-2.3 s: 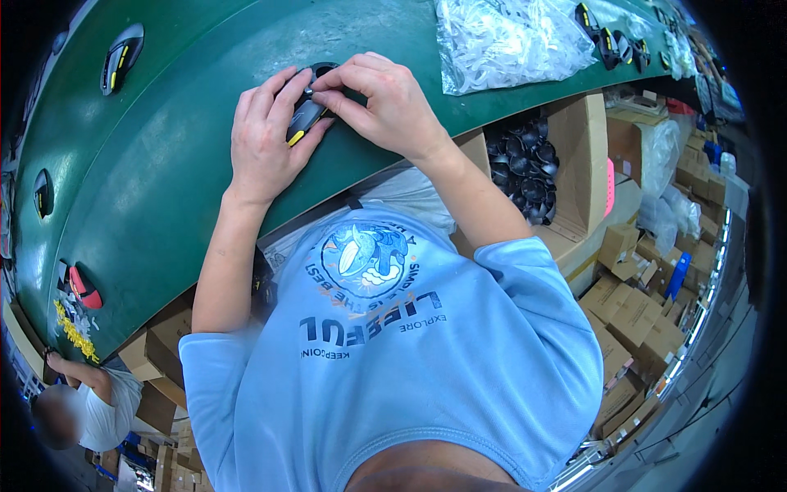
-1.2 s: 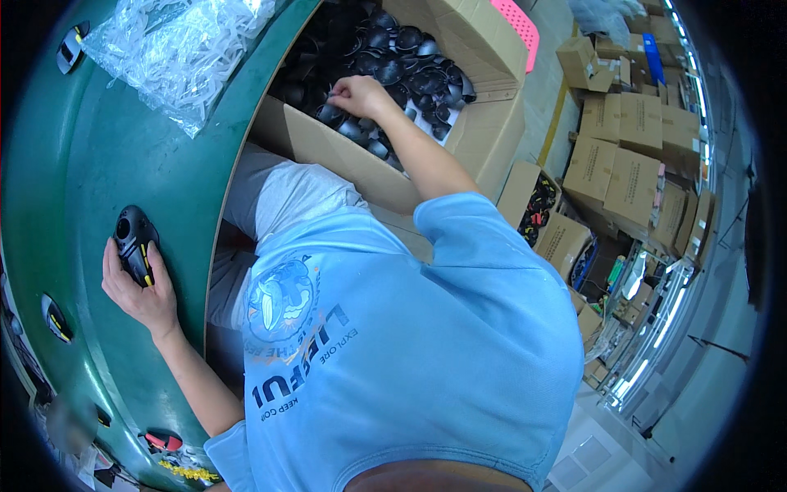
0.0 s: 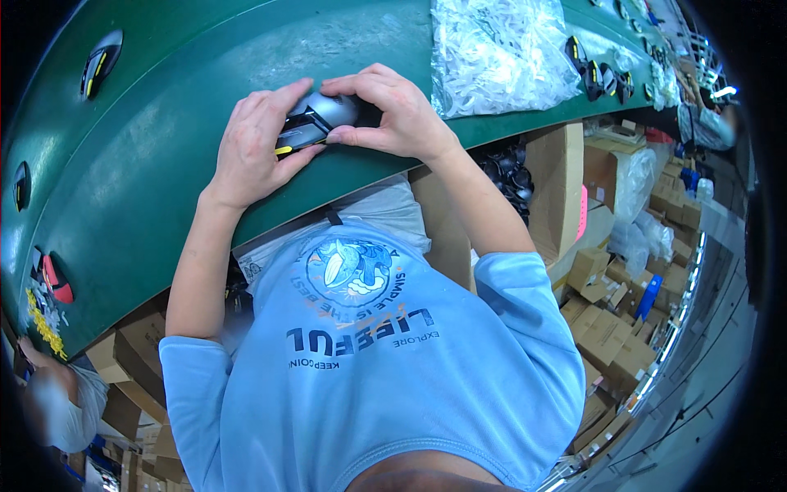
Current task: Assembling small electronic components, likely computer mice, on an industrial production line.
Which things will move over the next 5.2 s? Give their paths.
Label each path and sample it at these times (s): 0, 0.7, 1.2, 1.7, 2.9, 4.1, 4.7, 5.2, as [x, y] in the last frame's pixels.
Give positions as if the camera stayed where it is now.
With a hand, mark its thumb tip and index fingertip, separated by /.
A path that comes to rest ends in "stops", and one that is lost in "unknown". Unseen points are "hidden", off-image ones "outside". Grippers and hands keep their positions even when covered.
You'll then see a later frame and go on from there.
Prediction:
black and yellow mouse body: [307, 128] [302, 126] [303, 122] [194, 38] [113, 43] stops
black and yellow mouse body: hidden hidden hidden outside [299, 111] [290, 105] [319, 121] [318, 123]
grey domed mouse cover: [332, 108] [328, 111] [257, 54] [207, 21] [125, 25] stops
left hand: [312, 144]/[309, 82] [309, 140]/[305, 79] [385, 40]/[360, 94] [193, 46]/[176, 24] [288, 137]/[275, 82] [281, 112]/[285, 69] [311, 141]/[324, 77] [317, 143]/[326, 80]
right hand: [332, 134]/[326, 93] [347, 132]/[333, 96] [334, 120]/[327, 86] [423, 54]/[428, 35] [315, 96]/[314, 85] [464, 134]/[466, 133] [412, 111]/[405, 86] [354, 138]/[344, 99]

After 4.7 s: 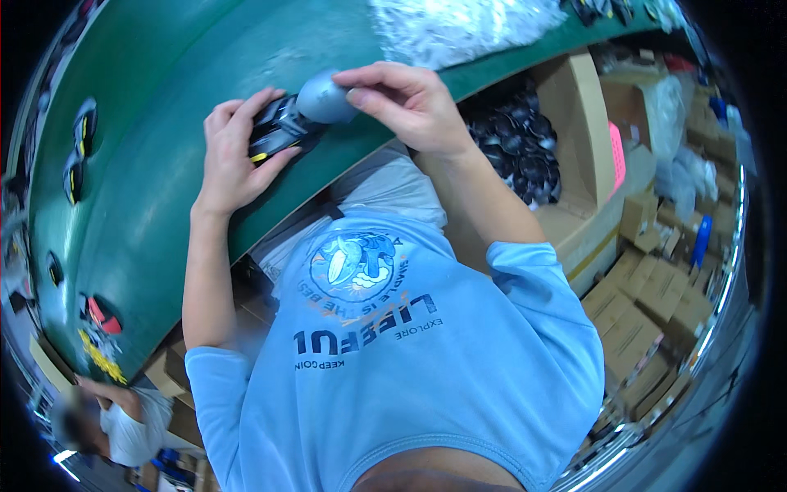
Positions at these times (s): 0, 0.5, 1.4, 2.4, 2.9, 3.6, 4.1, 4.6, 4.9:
black and yellow mouse body: [280, 128] [269, 134] [279, 127] [88, 109] stops
black and yellow mouse body: hidden hidden hidden outside outside [245, 130] [252, 123] [249, 125] [257, 126]
grey domed mouse cover: [327, 97] [309, 109] [307, 109] [91, 92] stops
small clear plastic strip: hidden hidden hidden hidden hidden outside [250, 102] [241, 108] hidden
left hand: [286, 146]/[272, 85] [291, 147]/[273, 88] [287, 138]/[274, 90] outside outside [247, 141]/[225, 100] [266, 135]/[257, 100] [269, 136]/[262, 98] [273, 141]/[254, 103]
right hand: [360, 90]/[342, 67] [320, 133]/[297, 99] [318, 132]/[297, 95] outside [402, 4]/outside outside [262, 93]/[252, 86] [279, 121]/[246, 96] [278, 121]/[256, 99]

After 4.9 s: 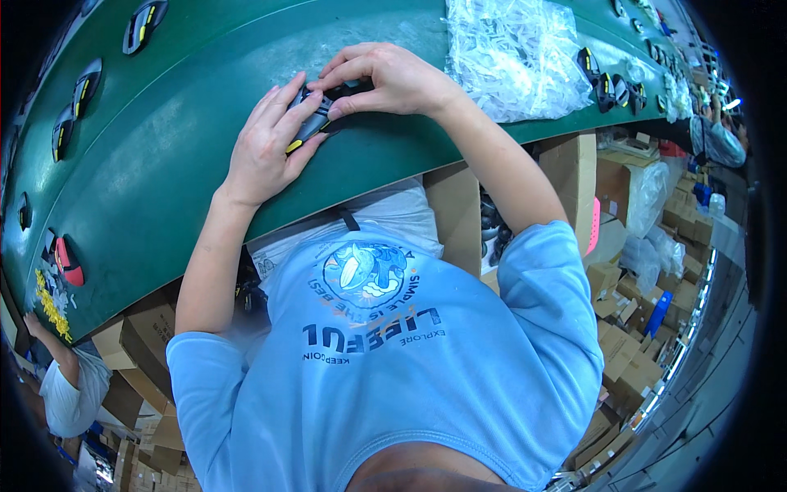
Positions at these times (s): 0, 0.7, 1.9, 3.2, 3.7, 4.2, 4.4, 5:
black and yellow mouse body: [312, 113] [279, 106] [319, 120] [288, 113] [306, 122] [194, 4] [161, 30] [161, 30]
black and yellow mouse body: hidden hidden hidden hidden hidden outside outside [318, 55]
grey domed mouse cover: hidden hidden [336, 103] hidden [329, 114] outside [176, 14] [176, 14]
left hand: [316, 133]/[318, 91] [277, 119]/[279, 83] [315, 135]/[327, 92] [381, 59]/[363, 100] [304, 139]/[314, 103] outside outside [290, 92]/[304, 53]
right hand: [333, 117]/[316, 87] [444, 154]/[449, 149] [353, 122]/[361, 106] [337, 132]/[331, 91] [336, 136]/[328, 91] [483, 52]/[490, 43] [458, 44]/[461, 33] [509, 58]/[513, 49]

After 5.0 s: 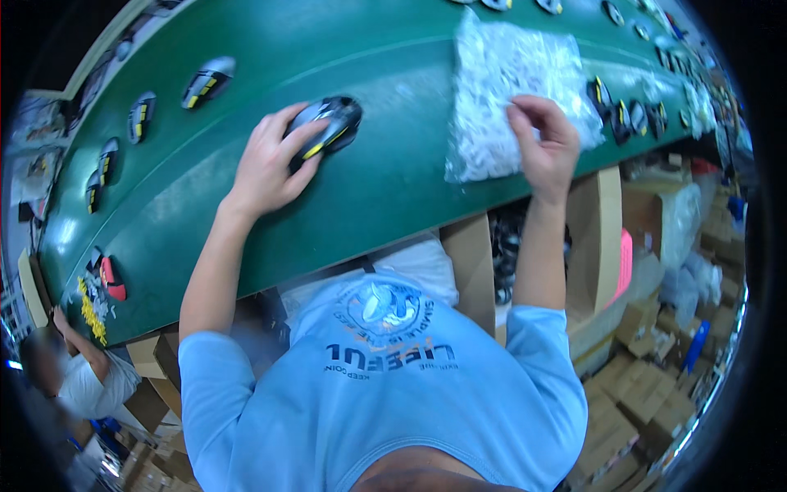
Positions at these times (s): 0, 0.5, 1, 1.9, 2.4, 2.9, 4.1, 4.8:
black and yellow mouse body: [322, 129] [317, 177] [323, 174] [313, 170] [313, 170] [319, 177] [314, 165] [314, 187]
small clear plastic strip: hidden [420, 114] [415, 95] [337, 190] [315, 175] [325, 161] hidden hidden
left hand: [312, 154]/[320, 119] [311, 190]/[301, 156] [321, 178]/[315, 144] [334, 200]/[332, 178] [300, 179]/[315, 177] [332, 190]/[317, 143] [301, 171]/[294, 136] [317, 203]/[323, 179]
right hand: [506, 108]/[509, 99] [498, 84]/[504, 79] [421, 123]/[439, 118] [341, 204]/[341, 171] [322, 191]/[322, 181] [340, 159]/[341, 155] [491, 212]/[497, 211] [375, 179]/[353, 174]

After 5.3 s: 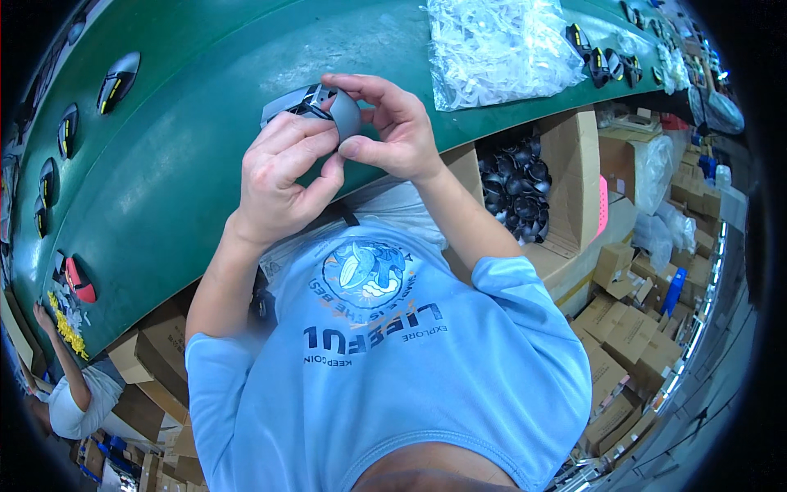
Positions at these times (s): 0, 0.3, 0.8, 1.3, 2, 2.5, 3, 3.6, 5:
black and yellow mouse body: [299, 108] [299, 108] [311, 118] [311, 120] [307, 122] [310, 115] [250, 87] [123, 65] [123, 65]
black and yellow mouse body: hidden hidden hidden hidden hidden hidden outside outside [291, 121]
grey domed mouse cover: [341, 119] [348, 146] [339, 104] [337, 106] [330, 111] [319, 108] [262, 73] [130, 49] [130, 49]
left hand: [337, 158]/[338, 142] [335, 198]/[341, 181] [316, 136]/[309, 88] [315, 140]/[310, 90] [307, 138]/[308, 85] [294, 14]/[281, 75] [251, 97]/[245, 56] outside [304, 146]/[286, 82]
right hand: [342, 148]/[336, 78] [346, 175]/[331, 112] [347, 128]/[328, 81] [347, 133]/[326, 92] [340, 131]/[325, 90] [327, 135]/[319, 92] [351, 104]/[349, 71] [469, 28]/[470, 24] [310, 102]/[307, 90]

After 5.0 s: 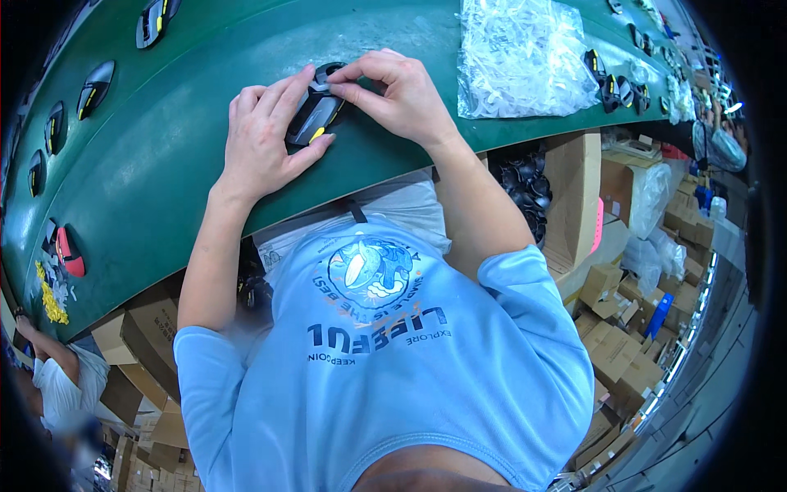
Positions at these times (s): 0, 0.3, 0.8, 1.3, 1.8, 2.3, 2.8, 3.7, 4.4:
black and yellow mouse body: [316, 107] [319, 108] [313, 98] [298, 95] [311, 102] [311, 102] [318, 122] [312, 120] [309, 113]
grey domed mouse cover: hidden hidden hidden hidden [474, 183] [354, 136] [347, 110] [339, 108] [336, 103]
left hand: [321, 135]/[314, 68] [320, 134]/[317, 69] [297, 114]/[293, 65] [287, 110]/[281, 61] [419, 165]/[422, 129] [321, 134]/[344, 149] [306, 141]/[314, 87] [303, 135]/[310, 81] [301, 130]/[311, 77]
right hand: [336, 91]/[334, 79] [344, 97]/[339, 86] [326, 131]/[310, 107] [487, 161]/[486, 161] [493, 171]/[475, 154] [349, 163]/[336, 111] [349, 144]/[331, 91] [344, 136]/[328, 88] [343, 132]/[334, 87]

